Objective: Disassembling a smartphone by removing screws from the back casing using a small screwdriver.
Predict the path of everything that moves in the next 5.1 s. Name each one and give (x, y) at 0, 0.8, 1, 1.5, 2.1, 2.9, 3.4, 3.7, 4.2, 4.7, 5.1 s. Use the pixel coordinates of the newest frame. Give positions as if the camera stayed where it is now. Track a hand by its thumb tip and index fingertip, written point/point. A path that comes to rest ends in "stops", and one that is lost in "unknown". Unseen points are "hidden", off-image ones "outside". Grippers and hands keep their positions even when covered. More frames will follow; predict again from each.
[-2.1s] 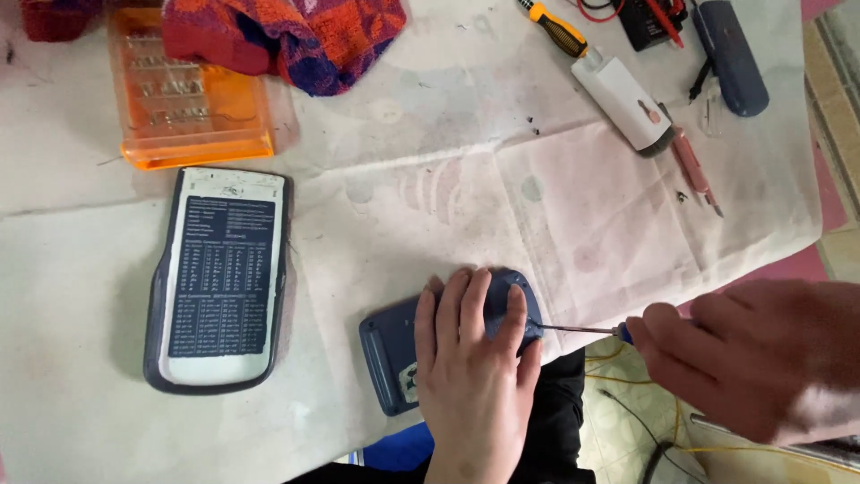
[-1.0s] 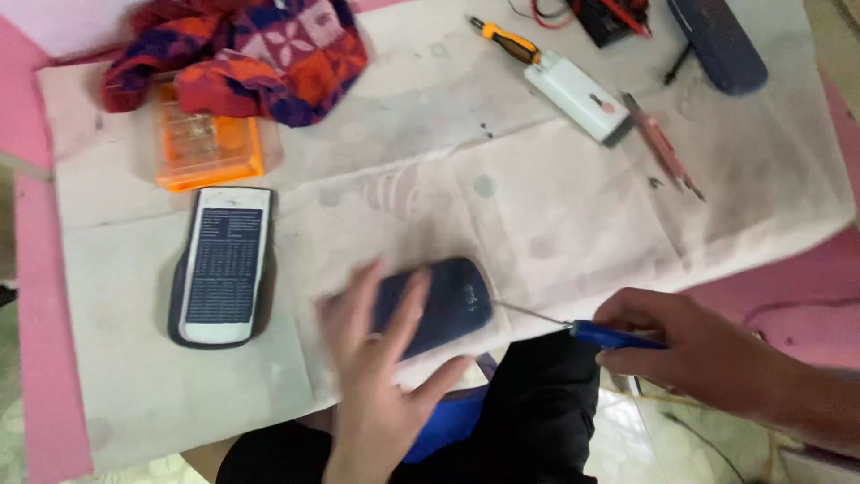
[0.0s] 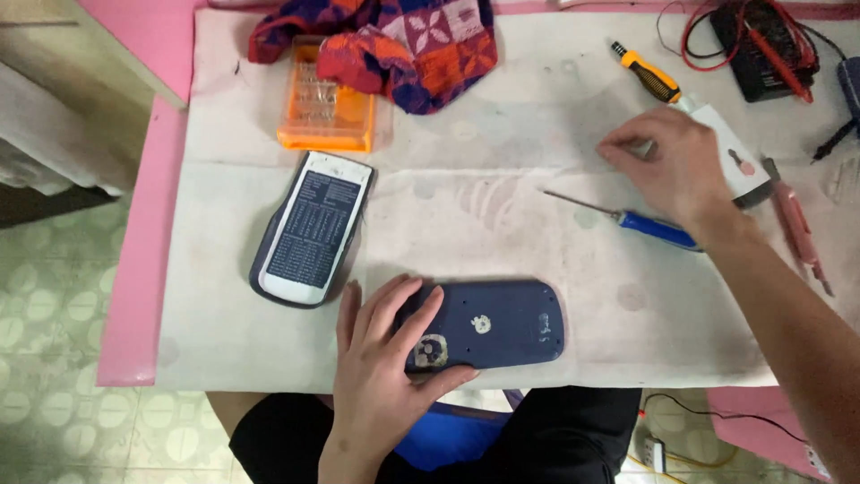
dark blue phone-like device with stickers: (480, 325) (469, 323) (467, 323) (462, 325) (462, 324) (466, 323) (478, 323) (478, 323) (474, 320) (467, 316) (466, 316)
tiny black screw: (555, 200) (471, 292) (465, 296) (462, 302) (463, 302) hidden hidden hidden hidden hidden hidden
tiny black screw: (604, 162) (604, 162) (604, 162) (604, 162) (604, 162) (604, 162) hidden hidden hidden (463, 343) (458, 346)
right hand: (603, 150)/(605, 145) (480, 299)/(468, 286) (471, 295)/(464, 288) (469, 303)/(459, 292) (470, 305)/(461, 296) (478, 347)/(464, 300) (613, 163)/(610, 154) (609, 160)/(607, 157) (542, 297)/(549, 298) (469, 344)/(472, 334) (466, 348)/(465, 340)

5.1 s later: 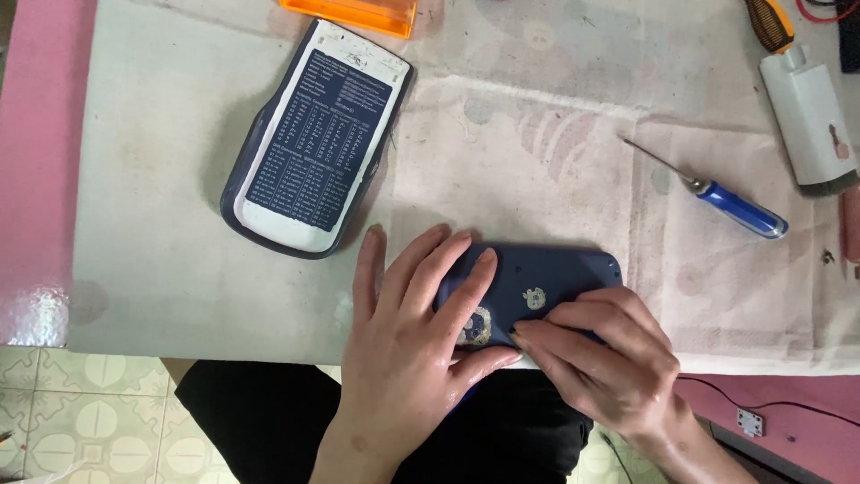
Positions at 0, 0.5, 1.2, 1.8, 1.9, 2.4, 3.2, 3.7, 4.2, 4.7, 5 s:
blue-handled screwdriver: (714, 194) (714, 194) (723, 201) (642, 269) (640, 270) (632, 272) (648, 280) (656, 273) (639, 254) stops
right hand: (525, 336)/(525, 327) (542, 379)/(530, 339) (758, 233)/(803, 218) (738, 281)/(711, 265) (732, 278)/(712, 265) (720, 277)/(702, 265) (748, 288)/(743, 270) (755, 282)/(760, 262) (725, 257)/(705, 253) stops

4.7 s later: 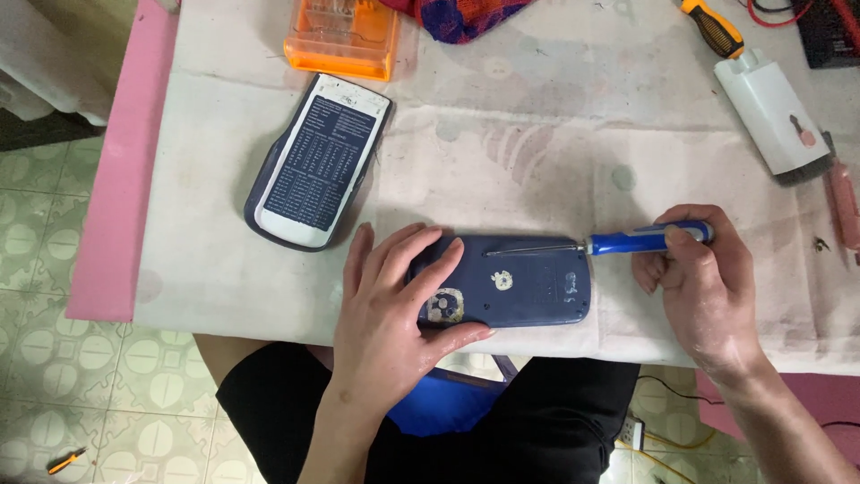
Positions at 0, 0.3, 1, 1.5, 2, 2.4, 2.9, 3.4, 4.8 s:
blue-handled screwdriver: (605, 243) (606, 246) (604, 247) (606, 246) (606, 251) (608, 248) (610, 250) (586, 177) (533, 204)
right hand: (676, 230)/(664, 230) (679, 235)/(664, 232) (677, 233)/(664, 232) (674, 229)/(665, 232) (680, 230)/(666, 244) (686, 230)/(667, 244) (687, 234)/(669, 238) (691, 75)/(652, 65) (545, 166)/(550, 147)

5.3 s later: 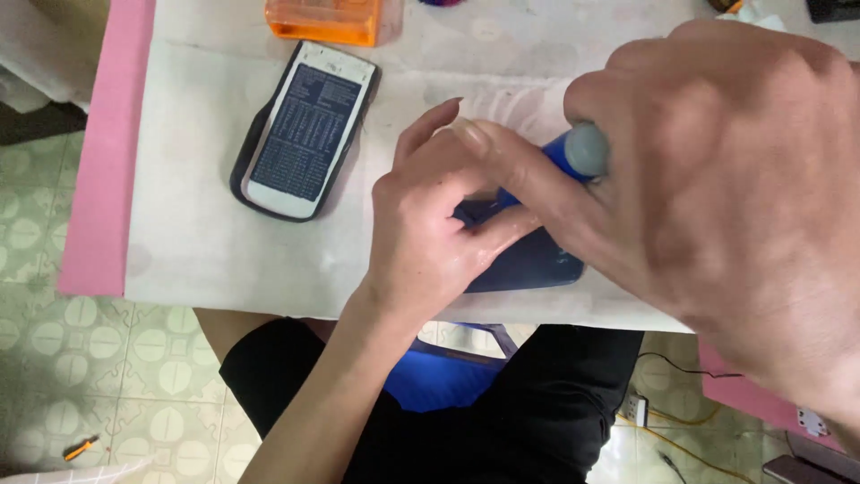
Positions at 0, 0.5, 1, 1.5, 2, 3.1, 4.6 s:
blue-handled screwdriver: (537, 168) (532, 172) (519, 178) (528, 183) (514, 162) hidden (524, 187)
left hand: (547, 191)/(503, 194) (543, 202)/(532, 184) (514, 195)/(522, 155) (528, 201)/(518, 156) (527, 192)/(513, 151) (531, 201)/(483, 183) (539, 192)/(525, 156)

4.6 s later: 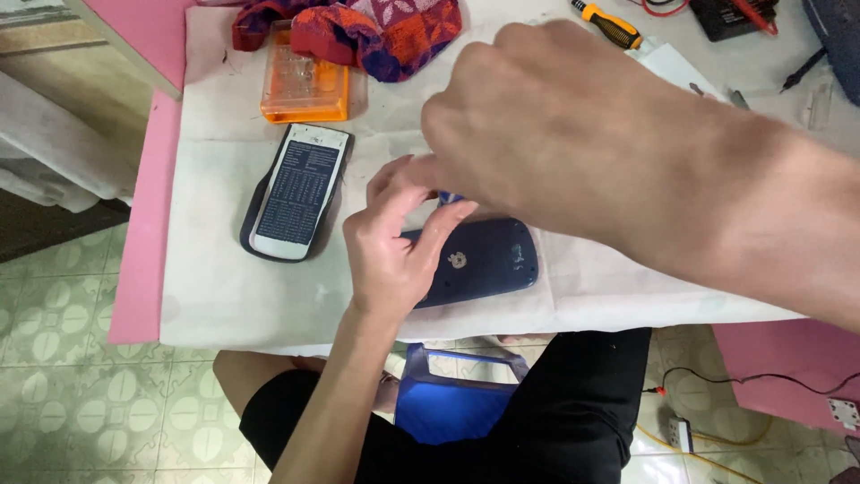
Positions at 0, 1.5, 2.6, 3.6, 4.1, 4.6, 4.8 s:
blue-handled screwdriver: (447, 199) (499, 201) (512, 209) (453, 245) (449, 243) (445, 241) (451, 228)
dark blue phone-like device with stickers: (456, 262) (452, 261) (453, 256) (418, 257) (443, 263) (456, 274) (427, 265)
left hand: (465, 202)/(448, 177) (441, 297)/(429, 265) (442, 291)/(430, 262) (447, 251)/(444, 240) (474, 284)/(457, 205) (456, 260)/(472, 219) (467, 263)/(437, 220)
right hand: (480, 153)/(500, 163) (523, 168)/(514, 169) (554, 156)/(532, 178) (392, 232)/(459, 238) unknown

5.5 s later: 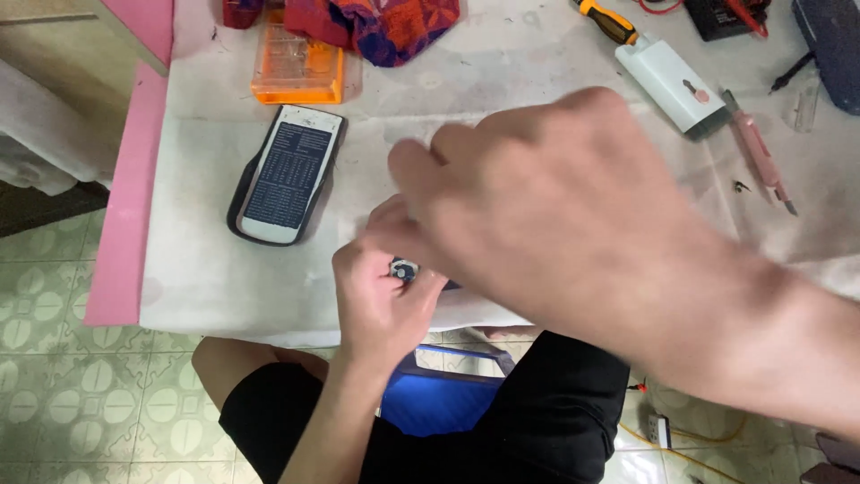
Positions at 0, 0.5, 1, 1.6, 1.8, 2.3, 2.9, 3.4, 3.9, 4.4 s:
blue-handled screwdriver: hidden hidden hidden hidden (456, 245) hidden hidden (426, 248) (413, 238) (401, 229)
left hand: (454, 240)/(439, 223) (461, 256)/(451, 231) (453, 249)/(437, 240) (445, 247)/(426, 262) (495, 260)/(437, 187) (427, 243)/(405, 278) (443, 256)/(446, 245) (439, 242)/(441, 225) (473, 248)/(423, 218) (405, 233)/(422, 224)
right hand: (398, 192)/(480, 203) (414, 202)/(532, 230) (474, 200)/(425, 236) (508, 209)/(453, 226) (500, 189)/(497, 210) (492, 211)/(480, 244) (503, 203)/(505, 245) (553, 182)/(486, 230) (485, 192)/(506, 222) (439, 186)/(385, 161)

